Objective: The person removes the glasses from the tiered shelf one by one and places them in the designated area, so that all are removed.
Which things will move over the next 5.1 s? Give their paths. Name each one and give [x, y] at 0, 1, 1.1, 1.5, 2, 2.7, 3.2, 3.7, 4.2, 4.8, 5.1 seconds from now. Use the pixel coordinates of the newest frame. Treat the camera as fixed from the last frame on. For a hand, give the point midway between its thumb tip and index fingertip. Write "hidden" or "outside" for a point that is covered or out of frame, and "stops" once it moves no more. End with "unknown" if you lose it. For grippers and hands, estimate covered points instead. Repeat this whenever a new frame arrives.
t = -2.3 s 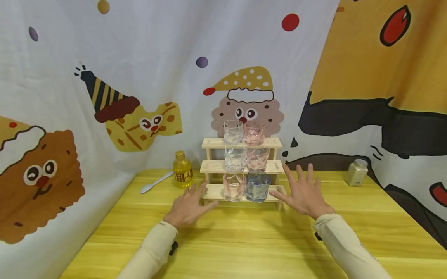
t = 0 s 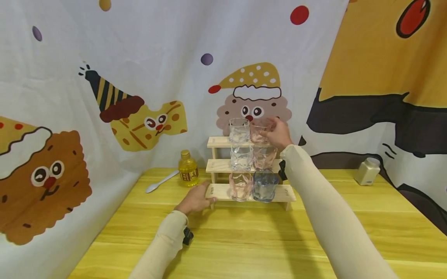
pink glass tumbler: [261, 132] [285, 129] [291, 129] [310, 134] [316, 150] [311, 174] [307, 178] stops
right hand: [266, 125] [293, 120] [299, 121] [319, 126] [324, 143] [318, 167] [313, 172] [311, 174] [310, 172] [293, 142] [273, 130]

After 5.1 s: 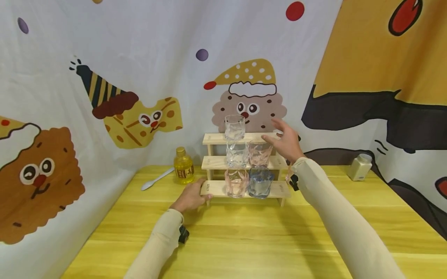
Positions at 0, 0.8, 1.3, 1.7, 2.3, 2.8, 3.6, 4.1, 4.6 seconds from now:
clear glass tumbler: [235, 127] [234, 127] [234, 127] [234, 127] [242, 120] [263, 123] [301, 135] [323, 151] [332, 166]
right hand: [269, 127] [236, 120] [236, 120] [236, 120] [244, 113] [267, 115] [306, 126] [329, 143] [338, 159]

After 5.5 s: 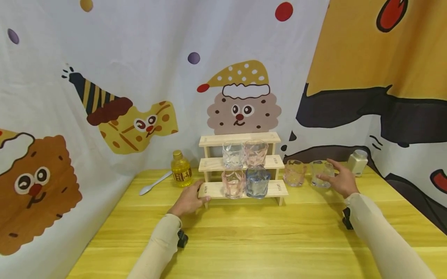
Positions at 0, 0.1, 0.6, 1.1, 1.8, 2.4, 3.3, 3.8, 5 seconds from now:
clear glass tumbler: [322, 174] [321, 174] [318, 174] [313, 173] stops
pink glass tumbler: [255, 154] [255, 154] [255, 154] [255, 154] [255, 154] [255, 153] [278, 153] [296, 156] [343, 175]
right hand: [325, 167] [325, 167] [323, 170] [321, 166] [268, 149] [255, 146] [278, 145] [296, 149] [347, 167]

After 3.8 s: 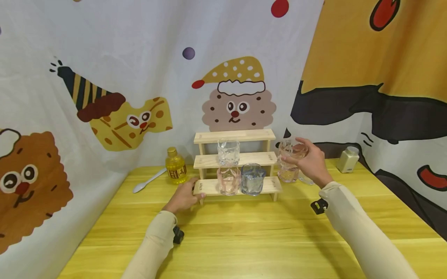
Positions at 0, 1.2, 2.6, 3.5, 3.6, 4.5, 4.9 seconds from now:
pink glass tumbler: [291, 153] [336, 172] [332, 171] stops
right hand: [291, 146] [339, 164] [337, 164] [312, 149] [304, 148] [255, 145] [239, 146]

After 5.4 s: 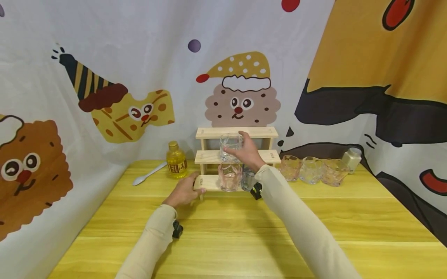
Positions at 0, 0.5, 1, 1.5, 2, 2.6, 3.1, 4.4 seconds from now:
clear glass tumbler: [230, 147] [230, 147] [232, 143] [248, 149] [272, 158] [294, 166] [299, 176] [293, 185]
right hand: [232, 139] [230, 139] [231, 135] [247, 140] [272, 149] [295, 157] [301, 169] [295, 174]

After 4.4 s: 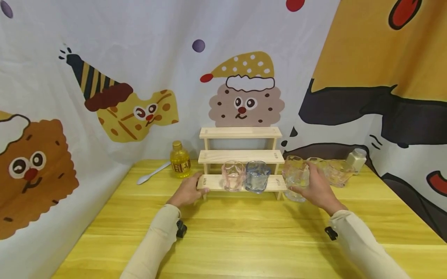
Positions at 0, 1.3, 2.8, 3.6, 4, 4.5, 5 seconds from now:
blue glass tumbler: [257, 177] [257, 176] [307, 177] [332, 184] [325, 189] [322, 188] [326, 187]
right hand: [299, 174] [256, 169] [305, 168] [332, 177] [324, 183] [323, 183] [319, 172]

